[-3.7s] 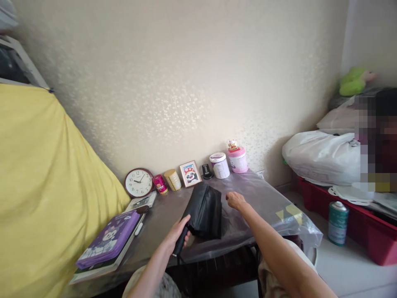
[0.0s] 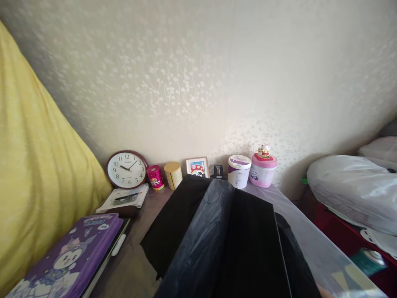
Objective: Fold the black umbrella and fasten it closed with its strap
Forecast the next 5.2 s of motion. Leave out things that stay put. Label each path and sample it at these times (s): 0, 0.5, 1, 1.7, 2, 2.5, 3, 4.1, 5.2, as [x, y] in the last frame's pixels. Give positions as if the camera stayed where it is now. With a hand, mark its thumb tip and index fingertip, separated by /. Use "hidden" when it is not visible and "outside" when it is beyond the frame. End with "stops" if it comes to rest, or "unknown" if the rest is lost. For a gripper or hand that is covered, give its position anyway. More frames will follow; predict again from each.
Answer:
black folding umbrella: hidden hidden [214, 264] [230, 273] [232, 273] [235, 276] [233, 275] [238, 274] [238, 277]

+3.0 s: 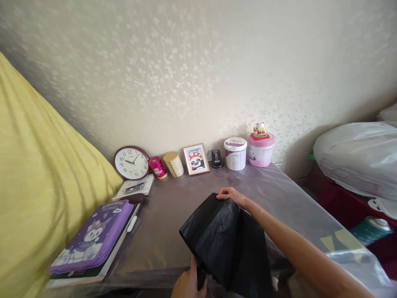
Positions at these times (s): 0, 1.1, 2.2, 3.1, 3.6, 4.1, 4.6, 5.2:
left hand: [205, 280]/[197, 254] [204, 263]/[200, 242] [201, 260]/[201, 249] [200, 260]/[194, 236] [205, 270]/[214, 272] [202, 267]/[214, 260] [201, 264]/[214, 244] [205, 261]/[207, 240]
right hand: [216, 197]/[220, 198] [221, 201]/[215, 189] [219, 196]/[221, 197] [219, 195]/[220, 197] [219, 196]/[220, 198] [224, 203]/[227, 210] [218, 210]/[214, 210] [207, 219]/[208, 218]

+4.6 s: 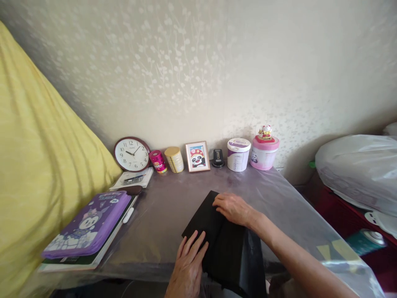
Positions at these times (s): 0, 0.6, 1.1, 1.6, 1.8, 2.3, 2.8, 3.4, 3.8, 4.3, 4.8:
left hand: [196, 261]/[210, 243] [200, 259]/[204, 238] [196, 258]/[198, 237] [194, 257]/[195, 237] [194, 257]/[195, 237] [196, 254]/[200, 238] [192, 257]/[201, 244] [194, 261]/[194, 247] [196, 245]/[196, 259] [195, 246]/[196, 251] [194, 246]/[196, 251]
right hand: [217, 209]/[213, 209] [205, 217]/[206, 217] [210, 209]/[208, 208] [254, 197]/[240, 191] [252, 211]/[233, 197] [236, 204]/[233, 204] [215, 194]/[217, 194] [213, 197]/[215, 198] [213, 197]/[212, 196] [207, 216]/[206, 215] [209, 212]/[208, 209]

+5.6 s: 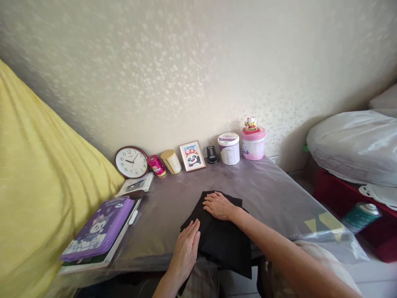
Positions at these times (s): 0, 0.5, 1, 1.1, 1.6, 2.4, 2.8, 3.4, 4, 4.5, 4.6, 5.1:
left hand: [199, 234]/[201, 222] [196, 243]/[196, 228] [196, 242]/[196, 229] [195, 242]/[197, 228] [194, 241]/[196, 228] [197, 241]/[200, 242] [193, 238]/[192, 247] [210, 230]/[207, 213] [202, 239]/[199, 223] stops
right hand: [205, 208]/[204, 208] [225, 185]/[218, 185] [240, 203]/[224, 192] [239, 201]/[224, 194] [224, 195]/[221, 194] [207, 191]/[209, 191] [207, 192]/[208, 193] [209, 192]/[208, 190] [203, 205]/[203, 206] [206, 196]/[206, 197] [210, 191]/[211, 194] [232, 195]/[225, 196]

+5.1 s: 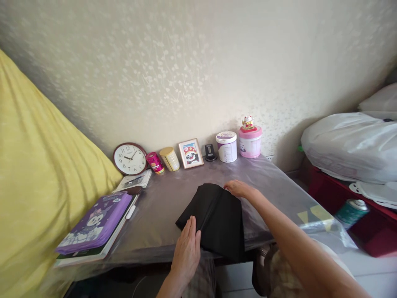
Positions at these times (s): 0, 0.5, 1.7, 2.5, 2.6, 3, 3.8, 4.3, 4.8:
left hand: [198, 232]/[194, 218] [197, 231]/[194, 218] [192, 231]/[200, 223] [188, 224]/[189, 222] [203, 223]/[202, 208] [203, 222]/[198, 207] [196, 224]/[194, 214] stops
right hand: [229, 190]/[223, 191] [236, 200]/[222, 189] [207, 183]/[208, 186] [206, 187]/[207, 188] [206, 187]/[207, 188] [206, 187]/[206, 188] [199, 197]/[199, 199] [230, 187]/[225, 187] [240, 201]/[224, 191]

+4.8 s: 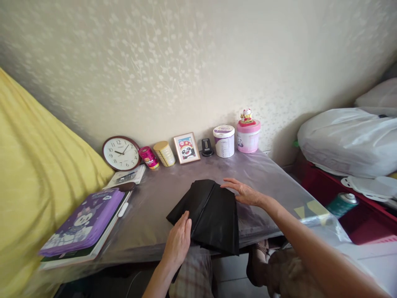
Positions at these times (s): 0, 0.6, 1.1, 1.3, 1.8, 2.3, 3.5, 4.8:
left hand: [190, 220]/[190, 212] [188, 219]/[188, 212] [184, 220]/[193, 211] [185, 221]/[194, 214] [181, 226]/[186, 223] [183, 216]/[180, 230] [192, 224]/[192, 210] [189, 221]/[189, 211]
right hand: [238, 197]/[221, 187] [213, 186]/[210, 183] [202, 180]/[199, 180] [201, 182]/[199, 181] [203, 181]/[202, 183] [203, 182]/[203, 184] [190, 196]/[192, 199] [235, 198]/[219, 186]

